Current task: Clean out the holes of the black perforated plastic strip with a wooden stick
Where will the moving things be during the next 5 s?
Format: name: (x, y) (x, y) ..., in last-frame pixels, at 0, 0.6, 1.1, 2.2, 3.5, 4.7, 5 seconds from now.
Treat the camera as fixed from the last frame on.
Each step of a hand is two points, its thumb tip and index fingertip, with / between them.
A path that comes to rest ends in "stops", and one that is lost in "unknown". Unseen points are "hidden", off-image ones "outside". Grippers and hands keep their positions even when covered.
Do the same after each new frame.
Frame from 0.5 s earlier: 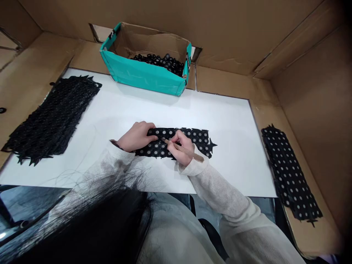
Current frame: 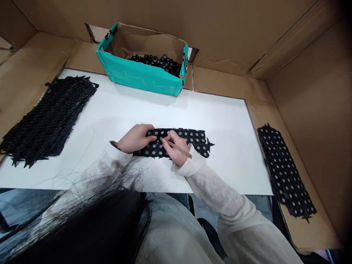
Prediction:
wooden stick: (177, 147) (175, 148) (185, 143) (183, 151) (183, 152) (177, 150) (183, 147)
left hand: (156, 136)/(155, 136) (156, 135)/(155, 135) (157, 134)/(155, 133) (155, 141)/(150, 144) (151, 146)/(149, 145) (156, 138)/(150, 141) (154, 138)/(150, 136)
right hand: (163, 140)/(167, 144) (163, 139)/(166, 143) (172, 137)/(178, 139) (166, 147)/(170, 147) (165, 150)/(171, 150) (160, 146)/(165, 148) (164, 144)/(170, 145)

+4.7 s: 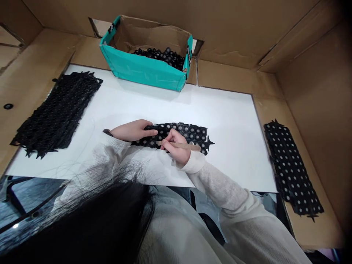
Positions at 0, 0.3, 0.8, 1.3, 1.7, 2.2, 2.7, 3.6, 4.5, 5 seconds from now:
wooden stick: (179, 145) (185, 142) (191, 134) (188, 140) (188, 137) (187, 136) (186, 139) (183, 139) (174, 142) (188, 137)
left hand: (158, 133)/(153, 136) (156, 133)/(152, 131) (154, 132)/(152, 125) (154, 127)/(153, 123) (154, 129)/(158, 123) (151, 138)/(161, 127) (158, 131)/(159, 131) (159, 129)/(157, 126) (156, 127)/(157, 124) (156, 130)/(154, 126)
right hand: (162, 141)/(167, 143) (166, 139)/(173, 140) (176, 131)/(182, 134) (174, 129)/(177, 132) (173, 126)/(178, 131) (173, 127)/(177, 131) (172, 128)/(176, 132) (172, 131)/(171, 133) (166, 134)/(162, 134) (176, 127)/(176, 133)

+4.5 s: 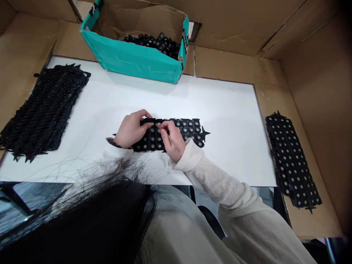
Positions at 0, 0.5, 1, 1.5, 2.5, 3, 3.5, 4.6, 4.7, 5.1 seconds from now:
wooden stick: (171, 139) (185, 133) (177, 142) (174, 149) (183, 136) (180, 124) (181, 124) (183, 125) (183, 125) (181, 128)
left hand: (152, 124)/(153, 120) (151, 127)/(150, 123) (149, 129)/(146, 130) (149, 129)/(151, 127) (149, 125)/(148, 118) (149, 139)/(140, 122) (151, 142)/(139, 126) (152, 141)/(144, 135) (151, 141)/(144, 139) (145, 137)/(141, 130)
right hand: (161, 131)/(158, 131) (172, 124)/(173, 130) (164, 135)/(169, 136) (163, 139)/(167, 142) (172, 126)/(170, 123) (164, 129)/(164, 129) (166, 129)/(169, 129) (166, 129)/(169, 129) (166, 129)/(170, 130) (164, 132)/(168, 133)

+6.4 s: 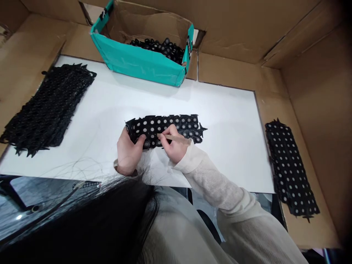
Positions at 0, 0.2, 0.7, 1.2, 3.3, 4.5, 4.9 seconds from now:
wooden stick: (174, 139) (179, 138) (183, 138) (181, 139) stops
left hand: (145, 135)/(137, 126) (144, 134)/(136, 126) (141, 133)/(126, 122) (142, 140)/(142, 136) unknown

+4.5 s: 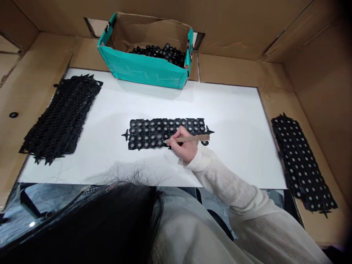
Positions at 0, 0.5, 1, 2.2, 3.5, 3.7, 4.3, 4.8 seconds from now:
wooden stick: (187, 139) (187, 138) (186, 139) (190, 137) (183, 136) (192, 131) (193, 139) (189, 142)
right hand: (170, 139)/(175, 141) (169, 139)/(174, 140) (169, 139)/(174, 140) (176, 129)/(180, 128) (171, 125)/(174, 129) (177, 123)/(181, 126) (177, 133)/(181, 134) (175, 133)/(178, 135)

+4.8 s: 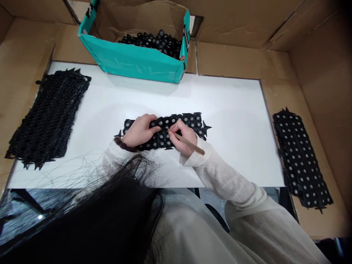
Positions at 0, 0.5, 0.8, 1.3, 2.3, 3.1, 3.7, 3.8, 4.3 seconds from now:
black perforated plastic strip: (163, 132) (164, 131) (162, 133) (161, 128) (159, 129) (160, 124) (160, 129) stops
wooden stick: (186, 142) (199, 128) (192, 136) (190, 137) (182, 141) (194, 140) (193, 142) (190, 142) (187, 143)
left hand: (160, 127)/(158, 125) (160, 125)/(159, 123) (163, 132)/(156, 125) (157, 127)/(154, 129) (160, 134)/(157, 133) (154, 124)/(153, 120) (158, 137)/(151, 135) stops
right hand: (171, 133)/(174, 135) (178, 124)/(184, 126) (172, 135)/(177, 135) (172, 134)/(177, 134) (166, 135)/(170, 137) (174, 136)/(179, 136) (172, 137)/(178, 136) (171, 139)/(176, 137) (167, 139)/(172, 139)

